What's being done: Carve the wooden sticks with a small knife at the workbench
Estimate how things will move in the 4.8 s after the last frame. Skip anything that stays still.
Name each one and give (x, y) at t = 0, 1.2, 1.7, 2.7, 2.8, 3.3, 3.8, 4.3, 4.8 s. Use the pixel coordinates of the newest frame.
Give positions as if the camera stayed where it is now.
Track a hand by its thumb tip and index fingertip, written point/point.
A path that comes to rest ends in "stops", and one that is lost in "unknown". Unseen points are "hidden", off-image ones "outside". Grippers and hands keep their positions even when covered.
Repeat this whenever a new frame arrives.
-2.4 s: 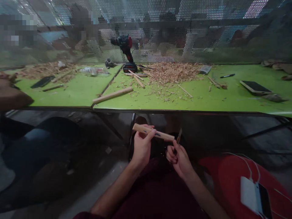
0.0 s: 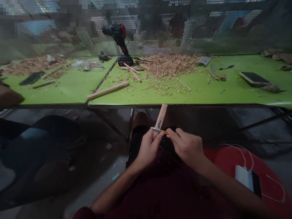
left hand: (164, 132)/(161, 137) (164, 130)/(162, 135) (164, 128)/(161, 132) (162, 127)/(158, 135) (162, 127)/(158, 135) (161, 127)/(158, 133) (163, 128)/(162, 128) (162, 126)/(160, 131) (162, 126)/(160, 131)
right hand: (169, 135)/(167, 130) (169, 134)/(167, 129) (168, 131)/(167, 127) (165, 130)/(165, 127) stops

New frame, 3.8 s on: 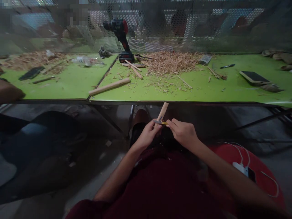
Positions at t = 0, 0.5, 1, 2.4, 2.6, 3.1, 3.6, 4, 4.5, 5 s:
left hand: (164, 125)/(163, 125) (163, 123)/(161, 127) (164, 123)/(161, 128) (163, 123)/(161, 130) stops

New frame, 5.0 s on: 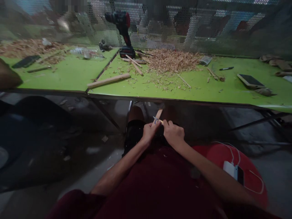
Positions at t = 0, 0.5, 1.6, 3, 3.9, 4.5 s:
flat wooden stick with blue marks: (156, 120) (155, 120) (138, 92) (158, 96) (157, 108) (156, 115)
small carving knife with yellow handle: (162, 122) (162, 121) (162, 62) (177, 88) (168, 106) (188, 77)
left hand: (161, 121)/(158, 128) (160, 122)/(155, 127) (145, 101)/(136, 107) (164, 101)/(162, 106) (161, 113)/(158, 121) (159, 120)/(154, 129)
right hand: (165, 124)/(165, 123) (165, 120)/(162, 120) (166, 66)/(163, 68) (178, 87)/(170, 93) (172, 107)/(171, 104) (188, 81)/(185, 82)

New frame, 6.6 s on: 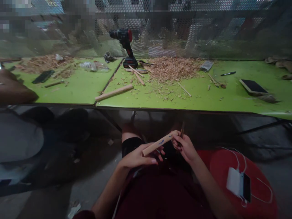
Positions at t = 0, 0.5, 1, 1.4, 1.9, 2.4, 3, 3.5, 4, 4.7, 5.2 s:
flat wooden stick with blue marks: (160, 143) (164, 143) (150, 130) (138, 109) (173, 83) (178, 78) (176, 77) (171, 74) (163, 70) (167, 72) (168, 71)
small carving knife with yellow handle: (182, 132) (179, 129) (180, 116) (175, 117) (169, 112) (173, 109) (166, 110) (201, 69) (178, 68) (174, 73) (172, 75)
left hand: (158, 161)/(164, 148) (158, 152)/(164, 148) (154, 135)/(150, 144) (143, 115)/(138, 120) (170, 90)/(163, 89) (176, 83)/(169, 83) (173, 83)/(166, 83) (170, 80)/(168, 78) (162, 75)/(161, 74) (166, 76)/(166, 75) (171, 74)/(170, 72)
right hand: (172, 134)/(174, 138) (172, 136)/(170, 132) (176, 118)/(175, 120) (173, 119)/(171, 121) (167, 110)/(165, 110) (169, 108)/(168, 108) (169, 109)/(165, 109) (191, 71)/(193, 69) (173, 69)/(172, 69) (175, 76)/(171, 75) (173, 75)/(172, 78)

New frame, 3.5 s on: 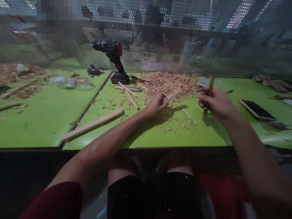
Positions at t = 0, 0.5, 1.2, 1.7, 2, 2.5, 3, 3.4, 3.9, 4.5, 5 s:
flat wooden stick with blue marks: (170, 97) (160, 90) (165, 94) (168, 95) (168, 95) (167, 97) (169, 99) (169, 97) (169, 96) (170, 98) (169, 99)
small carving knife with yellow handle: (209, 96) (178, 88) (172, 93) (170, 95) (168, 98) (169, 99) (173, 94) (184, 89) (170, 97) (173, 95) (184, 89)
left hand: (169, 103)/(167, 101) (159, 96)/(157, 95) (164, 99)/(164, 97) (172, 99)/(169, 95) (171, 98)/(169, 97) (171, 98)/(169, 96) (172, 102)/(169, 101) (171, 101)/(171, 97) (171, 102)/(173, 96) stops
right hand: (195, 96)/(197, 94) (172, 90)/(171, 90) (173, 96)/(169, 95) (171, 95)/(170, 97) (170, 99)/(168, 101) (169, 98)/(168, 101) (176, 93)/(174, 95) (181, 89)/(180, 94) (175, 96)/(173, 98) (178, 93)/(177, 95) (184, 88)/(183, 92)

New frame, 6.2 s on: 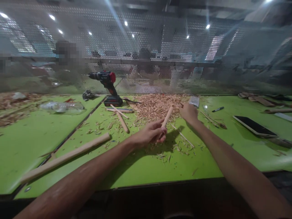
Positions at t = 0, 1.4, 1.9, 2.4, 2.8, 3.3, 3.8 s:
flat wooden stick with blue marks: (166, 121) (161, 119) (160, 120) (160, 119) (159, 118) (167, 121) (159, 117)
small carving knife with yellow handle: (182, 106) (174, 109) (166, 114) (167, 113) (164, 117) (181, 106) (163, 118)
left hand: (165, 129)/(169, 119) (162, 126)/(166, 117) (163, 126)/(166, 115) (162, 125)/(162, 113) (162, 124)/(162, 111) (166, 130)/(168, 117) (163, 123)/(163, 111)
right hand: (181, 106)/(183, 109) (173, 108)/(173, 111) (169, 113)/(169, 115) (168, 114)/(169, 116) (167, 115)/(167, 117) (179, 106)/(182, 109) (164, 117)/(166, 118)

